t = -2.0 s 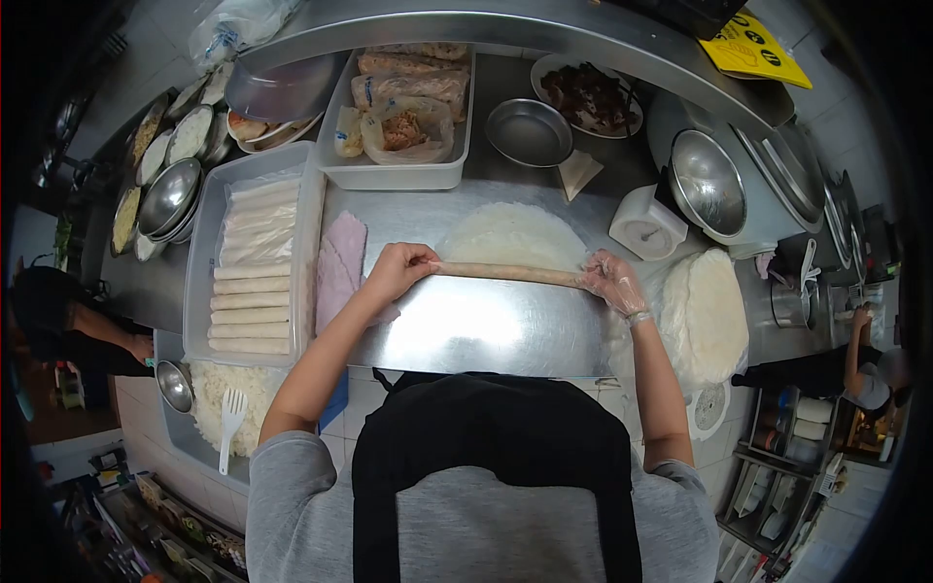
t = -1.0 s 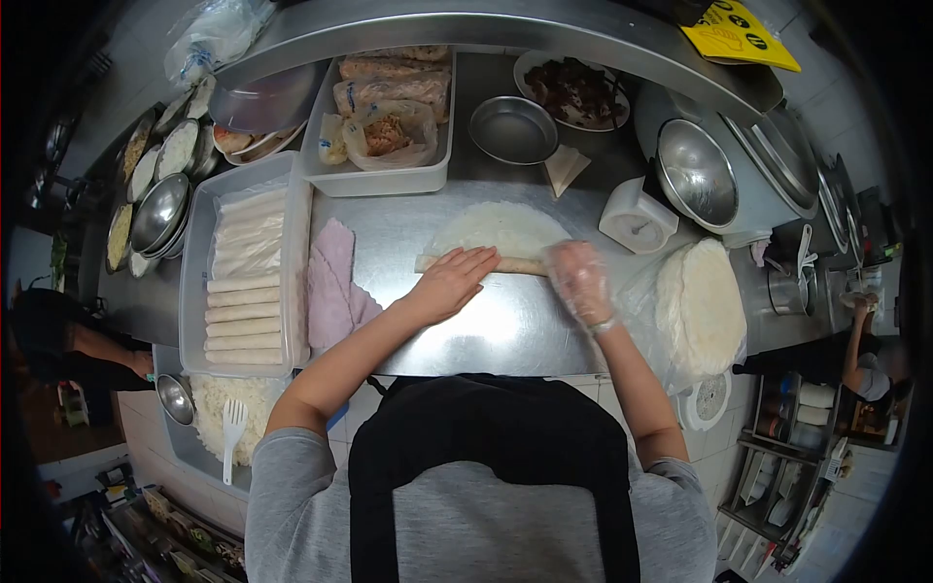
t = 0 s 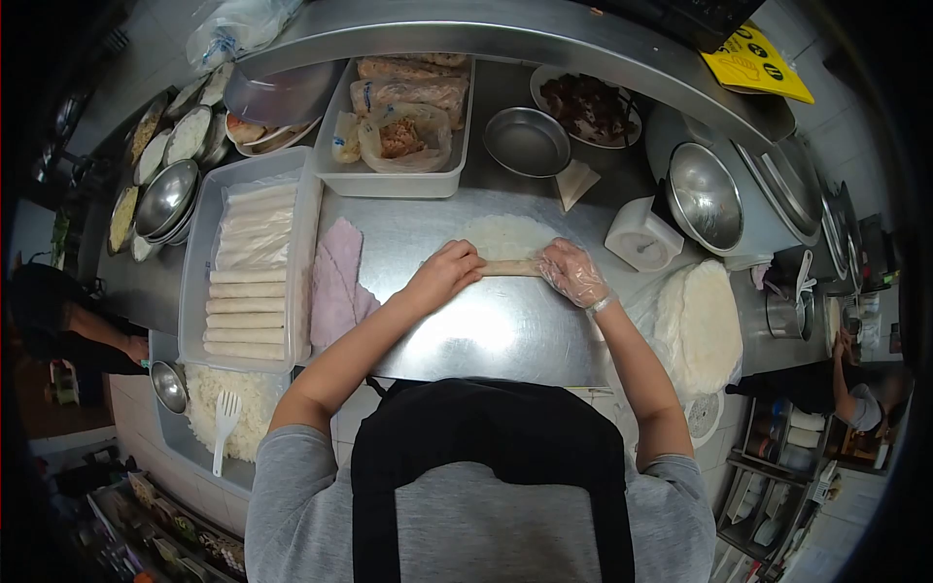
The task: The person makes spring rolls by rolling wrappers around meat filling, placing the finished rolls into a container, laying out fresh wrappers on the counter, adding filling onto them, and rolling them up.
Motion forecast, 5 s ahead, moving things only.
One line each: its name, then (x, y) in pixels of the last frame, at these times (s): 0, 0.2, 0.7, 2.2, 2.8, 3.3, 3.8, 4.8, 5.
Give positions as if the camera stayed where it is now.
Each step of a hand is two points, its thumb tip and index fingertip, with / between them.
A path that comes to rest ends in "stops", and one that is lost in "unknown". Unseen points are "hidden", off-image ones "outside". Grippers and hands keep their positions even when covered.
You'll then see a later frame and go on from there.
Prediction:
long spring roll: (509, 267) (510, 265) (508, 260) (494, 276) stops
left hand: (481, 273)/(484, 258) (476, 262)/(475, 255) (483, 268)/(500, 248) (508, 314)/(507, 272) stops
right hand: (543, 261)/(542, 253) (550, 252)/(556, 247) (548, 241)/(560, 238) (514, 143)/(526, 140) (499, 252)/(514, 243) (501, 255)/(515, 237) (493, 249)/(511, 232) (526, 152)/(549, 143) (519, 149)/(538, 140)

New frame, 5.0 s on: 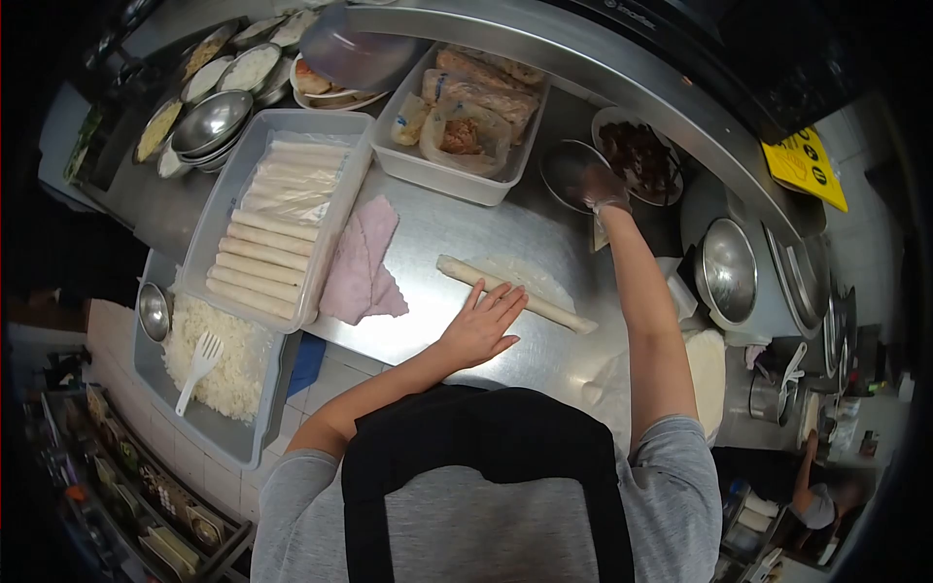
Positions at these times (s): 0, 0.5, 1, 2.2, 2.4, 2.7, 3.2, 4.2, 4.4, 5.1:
long spring roll: (518, 294) (512, 292) (505, 292) (518, 296) (517, 297) (519, 298) (518, 299) (521, 289) (526, 281) (532, 262)
left hand: (516, 334)/(524, 292) (515, 335)/(524, 293) (516, 336)/(523, 294) (516, 335)/(525, 293) (516, 335)/(526, 294) (516, 334)/(526, 293) (515, 334)/(525, 294) (510, 292)/(527, 283) (518, 284)/(532, 276) (525, 262)/(533, 253)
right hand: (569, 181)/(588, 177) (496, 257)/(511, 249) (482, 264)/(498, 247) (587, 191)/(608, 195) (578, 259)/(597, 261) (576, 312)/(590, 302) (561, 302)/(578, 287) (550, 300)/(555, 292) (550, 291)/(552, 285) (547, 266)/(548, 258)

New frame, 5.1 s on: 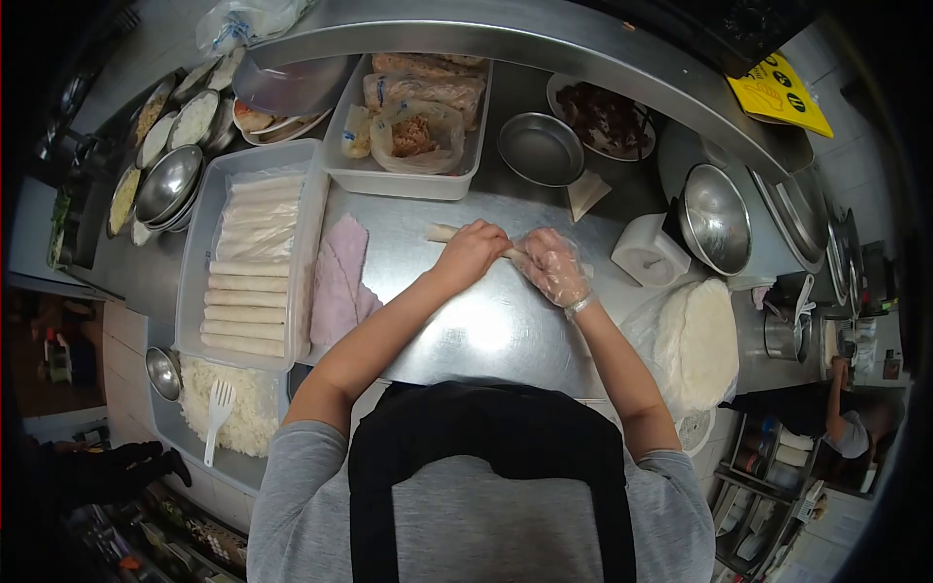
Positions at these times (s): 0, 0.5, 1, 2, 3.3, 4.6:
long spring roll: (509, 249) (489, 307) (487, 288) (547, 284) (542, 240) (520, 302)
left hand: (501, 250)/(509, 240) (480, 313)/(489, 297) (533, 288)/(538, 268) (580, 295)/(589, 279) (587, 241)/(587, 164) (587, 283)/(581, 284)
right hand: (525, 250)/(524, 241) (505, 306)/(508, 304) (607, 296)/(611, 283) (553, 314)/(566, 278) (538, 265)/(531, 233) (581, 315)/(571, 257)

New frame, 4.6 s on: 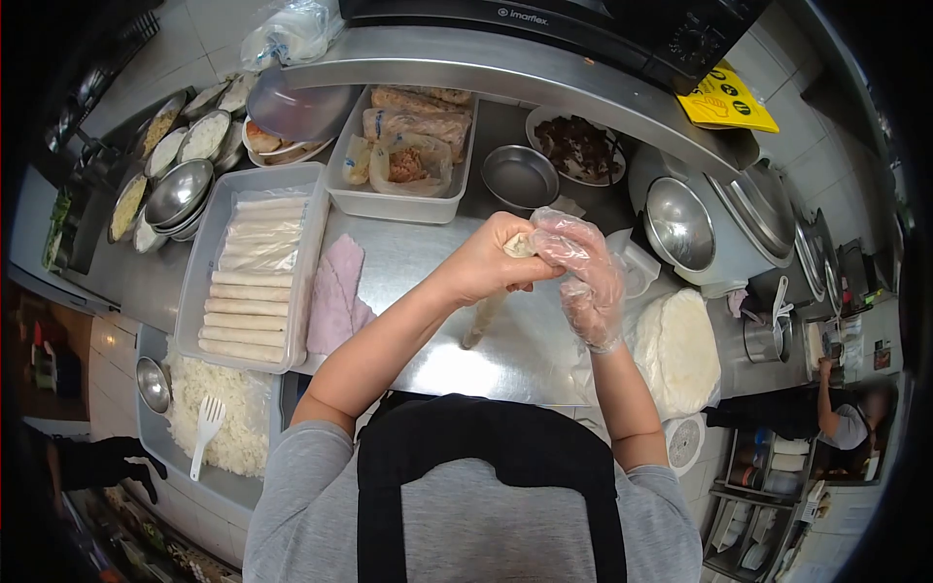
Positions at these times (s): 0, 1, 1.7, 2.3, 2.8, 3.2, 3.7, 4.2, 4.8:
long spring roll: (503, 280) (519, 268) (487, 252) (482, 240) (499, 260) (499, 274) (507, 281) (503, 274) (509, 280)
left hand: (558, 264)/(553, 266) (559, 272)/(567, 259) (351, 188)/(434, 184) (512, 220)/(508, 227) (539, 250)/(531, 246) (541, 299)/(515, 295) (541, 291)/(534, 285) (538, 275)/(526, 271) (540, 280)/(540, 279)
right hand: (553, 283)/(542, 239) (528, 280)/(536, 248) (566, 271)/(544, 248) (508, 273)/(497, 231) (482, 297)/(478, 271) (509, 293)/(508, 264) (515, 289)/(525, 269) (523, 278)/(519, 257) (506, 283)/(512, 254)

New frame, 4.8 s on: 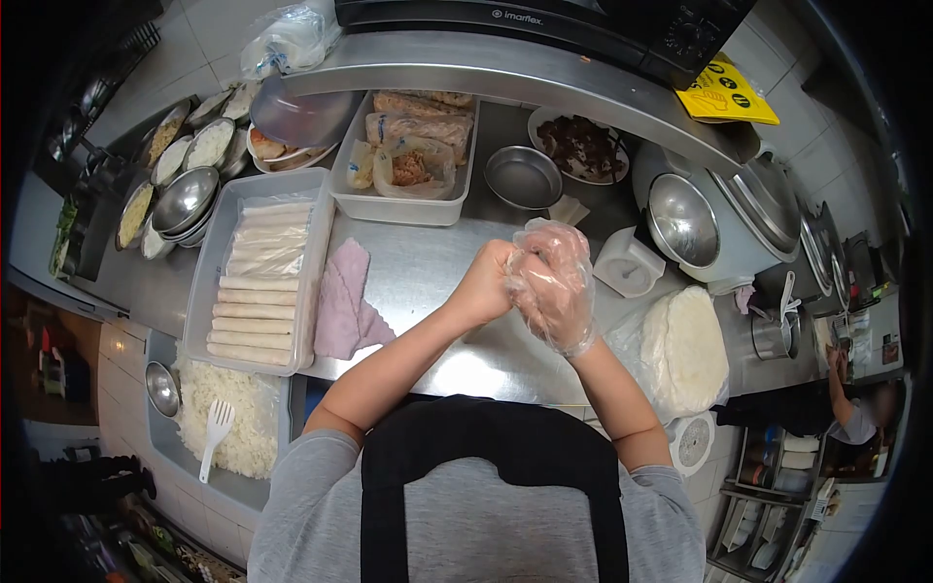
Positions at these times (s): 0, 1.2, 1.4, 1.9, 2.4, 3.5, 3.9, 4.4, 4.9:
long spring roll: (510, 280) (505, 282) (500, 250) (503, 274) (494, 280) (488, 275) (483, 280) (454, 222) (417, 243)
left hand: (542, 279)/(542, 278) (541, 253)/(532, 250) (540, 260)/(512, 262) (542, 274)/(541, 268) (538, 279)/(525, 266) (540, 270)/(546, 254) (536, 248)/(543, 221) (401, 164)/(450, 153) (386, 210)/(419, 208)
right hand: (507, 283)/(513, 254) (518, 286)/(491, 298) (525, 282)/(527, 251) (508, 279)/(512, 250) (521, 296)/(513, 252) (496, 277)/(500, 246) (480, 268)/(485, 227) (466, 285)/(464, 243) (436, 282)/(435, 235)

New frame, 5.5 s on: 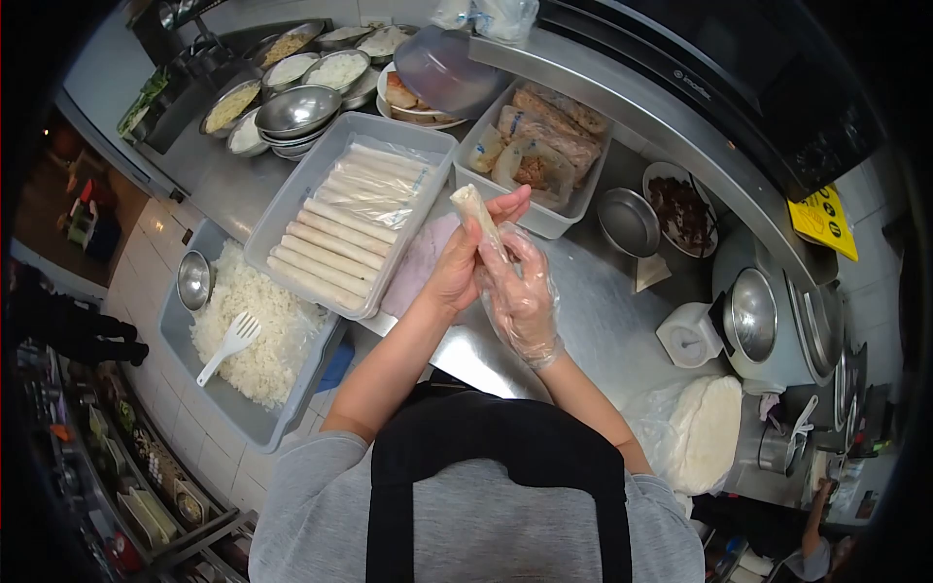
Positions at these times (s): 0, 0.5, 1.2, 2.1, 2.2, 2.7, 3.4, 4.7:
long spring roll: (487, 239) (448, 283) (349, 185) (370, 195) (378, 193) (376, 200) stops
thin round spring roll wrapper: hidden hidden hidden hidden hidden (719, 431) (716, 437) (672, 396)
left hand: (470, 215)/(515, 194) (437, 209)/(438, 221) (307, 192)/(324, 171) (349, 193)/(362, 179) (356, 200)/(367, 183) (443, 311)/(451, 288) (599, 389)/(603, 368) (663, 347)/(688, 364)
right hand: (489, 272)/(500, 226) (451, 314)/(444, 294) (376, 194)/(385, 181) (391, 163)/(403, 161) (419, 174)/(431, 180) (702, 417)/(715, 412) (707, 439)/(708, 443) (708, 422)/(718, 390)

